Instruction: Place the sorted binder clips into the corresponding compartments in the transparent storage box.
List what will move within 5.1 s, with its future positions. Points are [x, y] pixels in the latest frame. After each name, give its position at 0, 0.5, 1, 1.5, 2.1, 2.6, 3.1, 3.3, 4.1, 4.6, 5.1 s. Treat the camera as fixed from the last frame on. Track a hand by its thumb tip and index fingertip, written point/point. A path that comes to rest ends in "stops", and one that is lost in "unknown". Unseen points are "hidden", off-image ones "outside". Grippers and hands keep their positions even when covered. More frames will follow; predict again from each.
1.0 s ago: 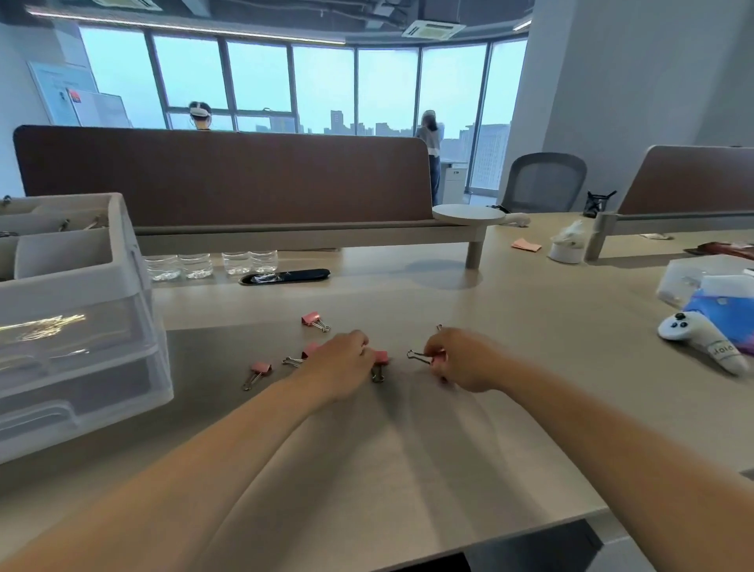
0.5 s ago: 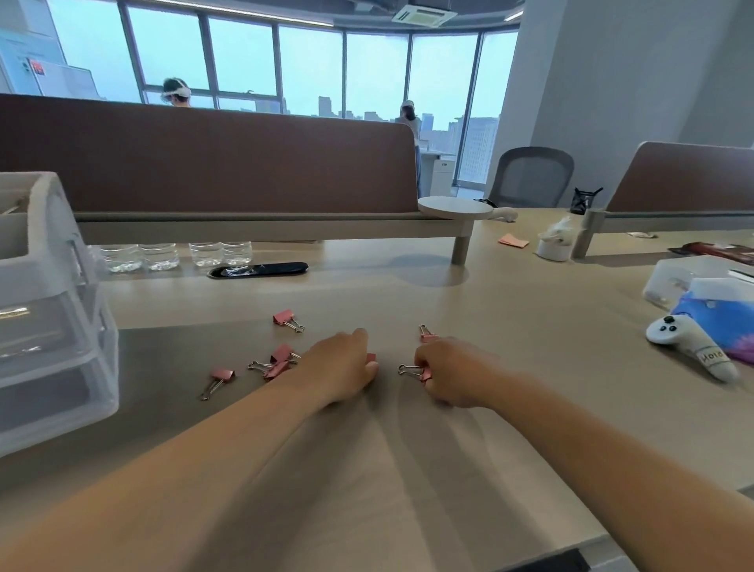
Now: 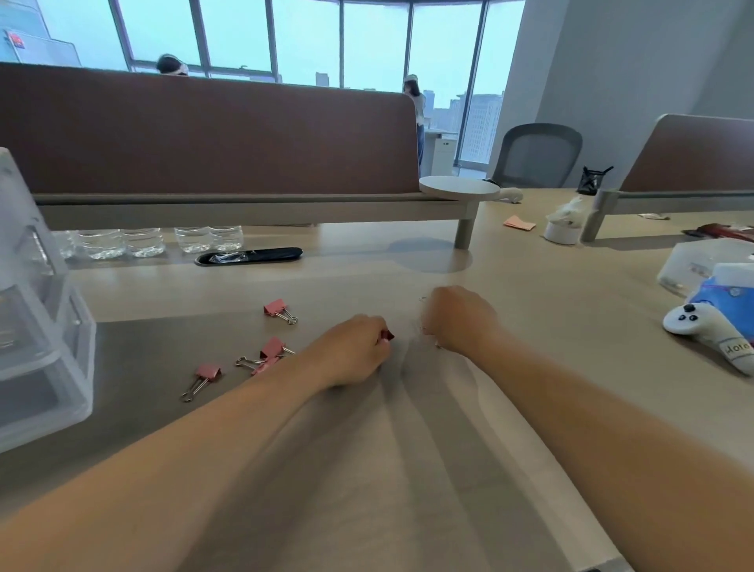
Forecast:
pink binder clip: [385, 336] [379, 335] [306, 349] [192, 333] outside outside outside hidden hidden hidden hidden
pink binder clip: [399, 363] [376, 358] [353, 352] [280, 321] outside outside outside hidden hidden hidden hidden
left hand: [383, 337]/[385, 336] [376, 337]/[376, 338] [304, 355]/[307, 351] [203, 333]/[202, 335] outside outside outside outside outside [193, 337]/[204, 326] [235, 372]/[228, 358]
right hand: [435, 313]/[445, 323] [430, 331]/[428, 336] [371, 348]/[369, 348] [296, 335]/[293, 335] outside outside outside outside [11, 129]/outside [238, 329]/[227, 327] [251, 387]/[274, 365]

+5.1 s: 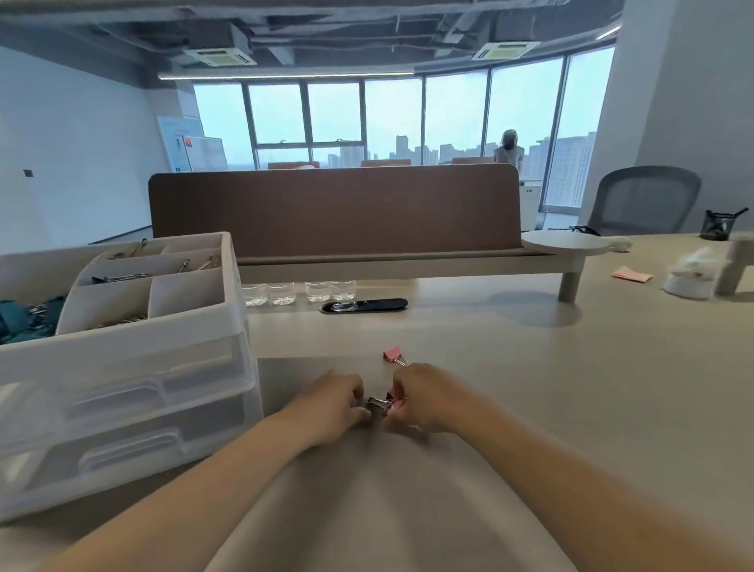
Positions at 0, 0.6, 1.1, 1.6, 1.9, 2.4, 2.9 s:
pink binder clip: [394, 355] [394, 355] [394, 355] [404, 363] [399, 368] [358, 320] [180, 212]
pair of pink binder clips: [392, 405] [388, 385] [417, 354] [419, 359] [420, 366] [390, 319] [218, 186]
left hand: [369, 409]/[361, 396] [367, 385]/[362, 387] [376, 345]/[377, 335] [388, 356]/[395, 356] [384, 366]/[380, 366] [350, 328]/[349, 337] [195, 198]/[189, 205]
right hand: [385, 423]/[402, 406] [392, 380]/[395, 371] [422, 352]/[426, 353] [427, 357]/[432, 357] [427, 364]/[436, 367] [385, 325]/[401, 334] [197, 193]/[200, 197]

